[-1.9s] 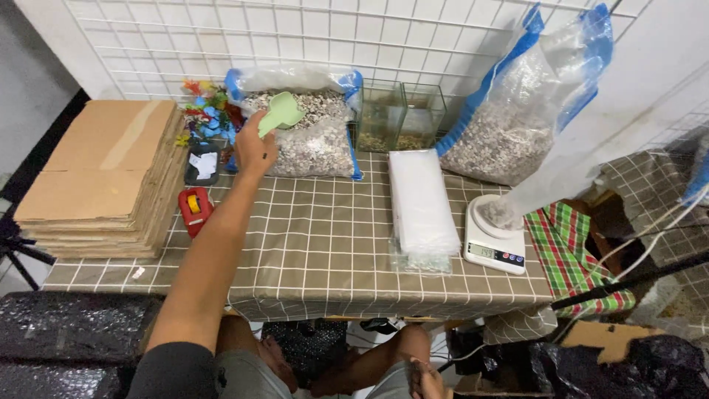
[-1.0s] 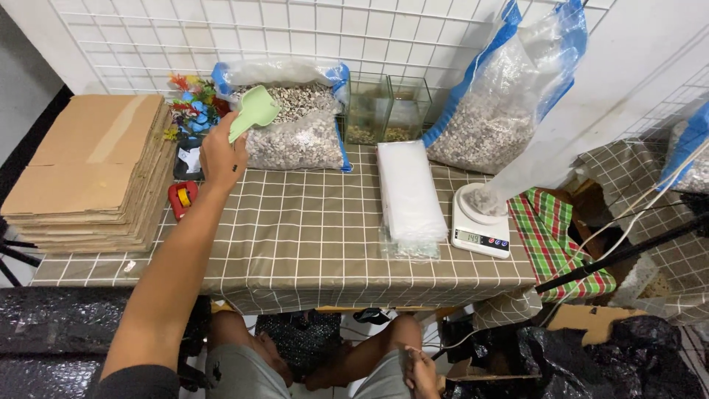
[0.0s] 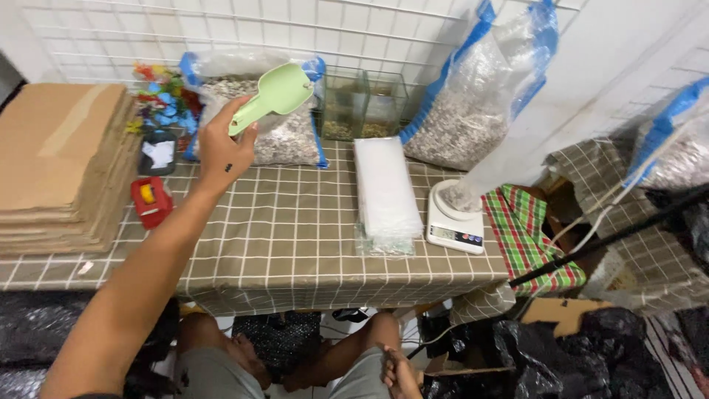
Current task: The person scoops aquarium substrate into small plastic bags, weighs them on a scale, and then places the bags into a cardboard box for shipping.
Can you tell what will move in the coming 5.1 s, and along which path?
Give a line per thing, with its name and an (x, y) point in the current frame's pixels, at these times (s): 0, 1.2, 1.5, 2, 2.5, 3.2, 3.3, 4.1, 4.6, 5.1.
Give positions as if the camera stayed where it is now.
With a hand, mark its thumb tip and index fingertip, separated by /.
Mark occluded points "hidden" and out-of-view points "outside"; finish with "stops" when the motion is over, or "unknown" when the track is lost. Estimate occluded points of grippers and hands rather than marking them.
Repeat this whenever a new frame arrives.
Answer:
green plastic scoop: (278, 93) (530, 128) (541, 124) (296, 70) (277, 85) (258, 99) stops
small clear bag of substrate: (474, 185) (474, 185) (487, 176) (491, 177) (494, 183) (489, 178) (491, 179) (329, 212) (289, 214) (293, 210)
left hand: (252, 123)/(252, 99) (491, 143)/(523, 109) (480, 135)/(533, 121) (286, 87)/(277, 59) (267, 104)/(260, 101) (267, 125)/(244, 72) (267, 138)/(248, 89) (222, 239)/(222, 216) (181, 265)/(199, 234) (248, 190)/(246, 188)
right hand: (390, 348)/(384, 345) (538, 183)/(537, 153) (534, 168)/(526, 165) (538, 174)/(531, 166) (534, 179)/(533, 173) (529, 169)/(523, 171) (523, 165)/(523, 163) (354, 200)/(355, 197) (290, 218)/(293, 201) (318, 186)/(317, 183)

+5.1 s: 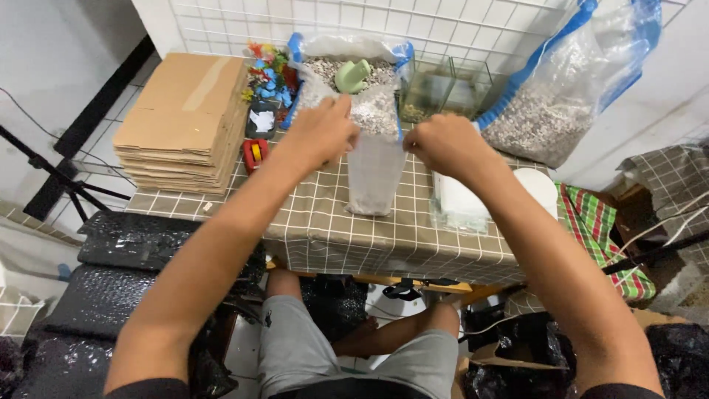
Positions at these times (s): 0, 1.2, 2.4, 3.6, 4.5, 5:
small clear bag of substrate: (373, 177) (385, 184) (389, 202) (367, 196) stops
left hand: (348, 150)/(347, 148) (377, 212)/(366, 196) (376, 169)/(381, 191) (357, 223)/(364, 207) (371, 216)/(364, 180) (368, 215)/(364, 184)
right hand: (411, 152)/(409, 149) (376, 202)/(381, 206) (418, 167)/(403, 177) (381, 213)/(379, 196) (373, 219)/(372, 186) (370, 218)/(372, 187)

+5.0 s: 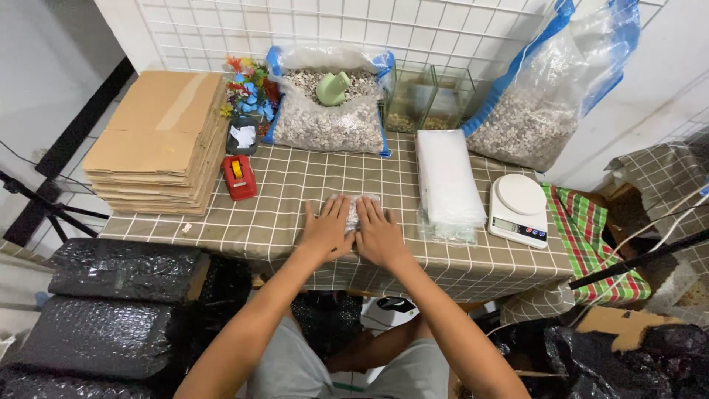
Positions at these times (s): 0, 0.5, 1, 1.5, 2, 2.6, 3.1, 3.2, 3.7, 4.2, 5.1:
small clear bag of substrate: (352, 212) (356, 218) (358, 233) (356, 229) (358, 230) (363, 181) (362, 180) (362, 181) stops
left hand: (354, 232)/(350, 199) (354, 273)/(354, 232) (341, 262)/(340, 260) (339, 223)/(337, 223) (345, 227)/(342, 226) (340, 183)/(354, 176) (363, 187)/(366, 163) (363, 191)/(365, 166) (363, 193)/(360, 171) (350, 206)/(330, 181) (344, 245)/(329, 197)
right hand: (358, 234)/(358, 202) (361, 258)/(362, 228) (371, 267)/(370, 266) (376, 227)/(380, 227) (376, 233)/(374, 209) (380, 189)/(375, 188) (363, 193)/(364, 167) (363, 196)/(363, 169) (360, 197)/(366, 171) (367, 223)/(380, 197) (481, 285)/(494, 261)

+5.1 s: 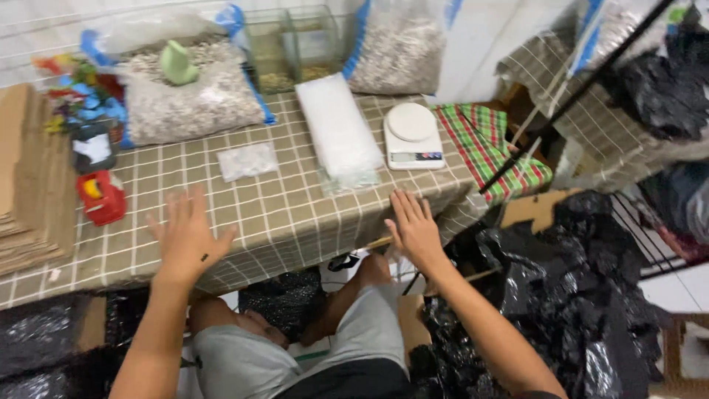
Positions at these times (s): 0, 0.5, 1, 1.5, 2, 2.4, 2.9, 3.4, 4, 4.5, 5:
black bubble wrap sheet: hidden hidden (524, 297) (530, 310) (598, 354) (556, 332) (544, 314) stops
left hand: (235, 230)/(200, 185) (380, 213)/(378, 209) (399, 226)/(384, 228) (437, 294)/(433, 281) (458, 316)/(458, 307) (442, 312)/(443, 301) (434, 301)/(434, 295) (421, 305)/(417, 299) (424, 316)/(426, 309) (431, 308)/(425, 311) (434, 320)/(426, 318)
right hand: (387, 221)/(391, 194) (433, 270)/(434, 264) (466, 319)/(476, 312) (520, 321)/(519, 323) (582, 371)/(631, 380) (460, 362)/(476, 348) (425, 313)/(422, 297) (456, 344)/(460, 342) (444, 331)/(441, 333) (440, 318)/(439, 318) (490, 316)/(486, 316)

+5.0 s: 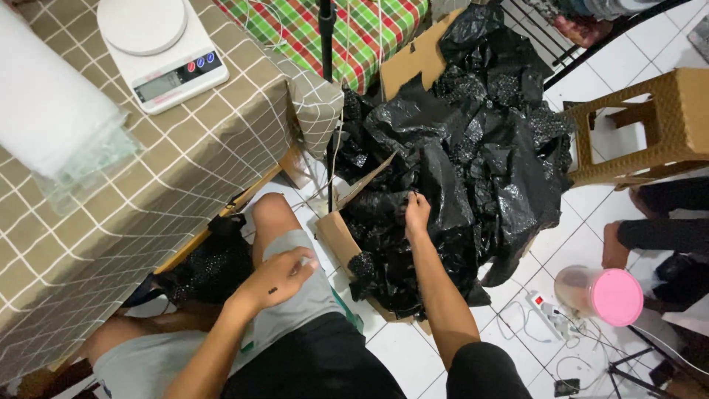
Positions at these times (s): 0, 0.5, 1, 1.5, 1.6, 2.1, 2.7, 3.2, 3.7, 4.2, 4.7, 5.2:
black plastic carrier bag: (383, 208) (402, 206) (366, 201) (337, 186) (317, 189) (228, 183) (179, 249) (48, 324) (33, 322) outside outside outside
left hand: (315, 264)/(315, 258) (358, 253)/(355, 221) (339, 202)/(334, 184) (319, 212)/(325, 218) (279, 203)/(270, 190) (217, 213)/(199, 196) (158, 247)/(133, 235) outside outside outside outside outside
right hand: (411, 192)/(409, 192) (444, 192)/(436, 195) (437, 189)/(428, 174) (337, 212)/(374, 187) (366, 214)/(366, 190) (437, 232)/(437, 224) (352, 235)/(354, 221) (277, 271)/(253, 203) (84, 270)/(56, 250) outside outside outside

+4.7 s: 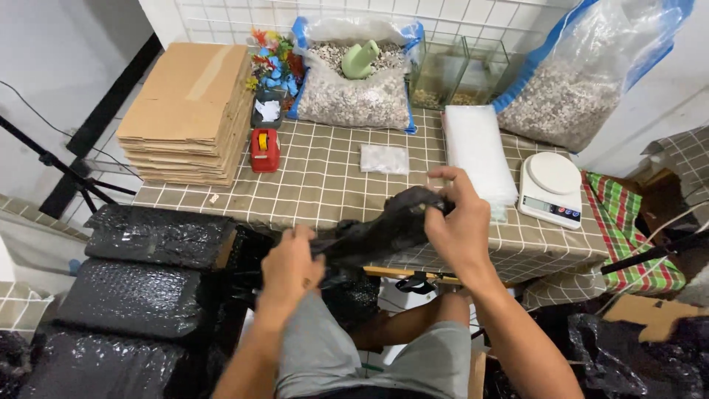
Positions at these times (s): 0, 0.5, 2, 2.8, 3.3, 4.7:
small clear bag of substrate: (384, 160) hidden (383, 167) (331, 90) (385, 183) hidden
black plastic carrier bag: (382, 231) (417, 163) (552, 249) (353, 178) (397, 197) (397, 134)
left hand: (322, 260)/(313, 240) (343, 213)/(335, 188) (385, 175)/(375, 159) (339, 87)/(337, 77) (391, 188)/(388, 174) (355, 65)/(348, 44)
right hand: (431, 194)/(430, 177) (431, 213)/(428, 194) (599, 183)/(570, 151) (384, 112)/(364, 108) (422, 157)/(410, 142) (466, 81)/(457, 67)

